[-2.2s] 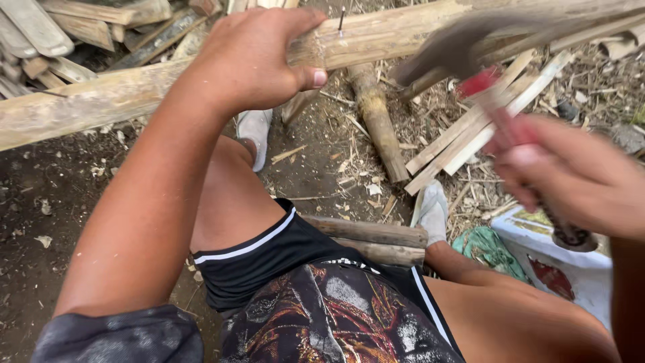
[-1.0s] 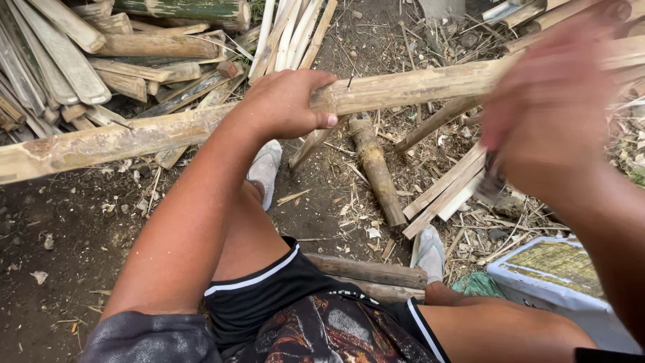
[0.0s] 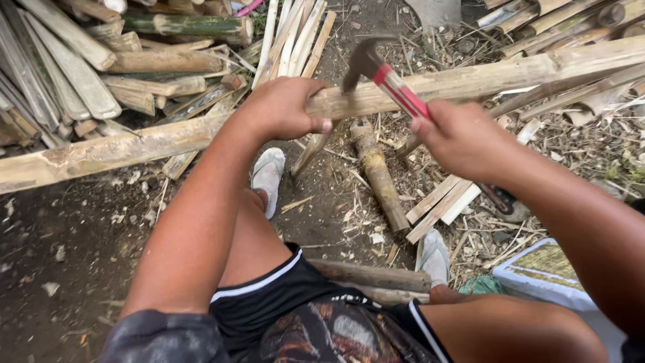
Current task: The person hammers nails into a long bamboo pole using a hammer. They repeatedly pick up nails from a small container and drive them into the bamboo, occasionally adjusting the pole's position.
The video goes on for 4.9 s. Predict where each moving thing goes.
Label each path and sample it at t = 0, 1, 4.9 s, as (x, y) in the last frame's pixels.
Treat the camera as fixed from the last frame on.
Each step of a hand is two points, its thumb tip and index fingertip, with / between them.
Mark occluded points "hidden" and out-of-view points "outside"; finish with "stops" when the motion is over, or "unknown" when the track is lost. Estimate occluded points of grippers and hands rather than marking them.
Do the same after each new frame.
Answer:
red-handled claw hammer: (413, 108) (412, 29) (366, 68)
long split bamboo pole: (328, 104) (322, 68) (275, 61)
left hand: (329, 132)/(327, 98) (312, 92)/(302, 58) (342, 248)/(341, 248)
right hand: (421, 121)/(432, 136) (390, 80)/(421, 58) (401, 76)/(400, 67)

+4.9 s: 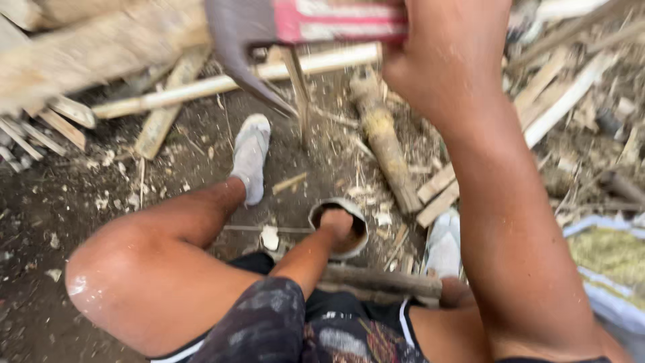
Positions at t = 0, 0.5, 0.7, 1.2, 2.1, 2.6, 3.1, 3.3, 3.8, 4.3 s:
red-handled claw hammer: (348, 22) outside outside outside (515, 80) (407, 76) (432, 58) outside (401, 72) (402, 71)
long split bamboo pole: (192, 25) (269, 14) (260, 20) (267, 12) (279, 20) (286, 16) (290, 15) (281, 19) (287, 16) (287, 14)
left hand: (344, 226)/(344, 225) (347, 192)/(360, 178) (283, 75)/(291, 62) outside outside outside outside outside outside outside
right hand: (408, 30)/(405, 16) (417, 1)/outside (424, 10)/outside (442, 19)/(456, 19) (430, 130)/(390, 98) (402, 99)/(408, 126) (409, 97)/(408, 138) (570, 128)/(462, 139) (437, 92)/(436, 130) (415, 92)/(411, 133)

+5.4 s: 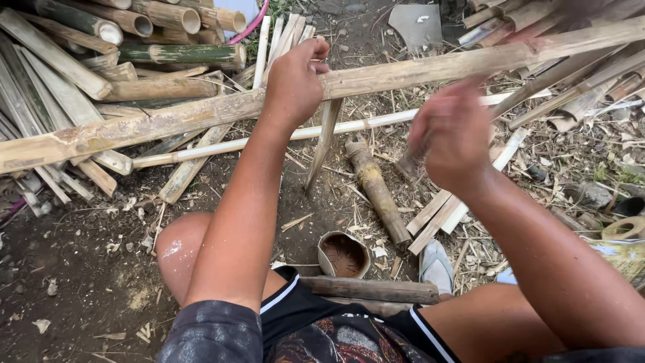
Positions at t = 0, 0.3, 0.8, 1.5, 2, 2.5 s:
red-handled claw hammer: (479, 81) (460, 125) (476, 260) (494, 251) stops
long split bamboo pole: (328, 86) (335, 83) (327, 81) (323, 89) (320, 94) (308, 98)
left hand: (308, 69)/(327, 48) (328, 76)/(337, 60) (307, 92)/(321, 79) (301, 102)/(302, 93) (298, 101)/(294, 94) (279, 110)/(274, 101)
right hand: (416, 111)/(414, 118) (447, 142)/(438, 156) (463, 253)/(473, 265) (412, 239)/(433, 240) (439, 231)/(440, 234) (438, 223)/(451, 227)

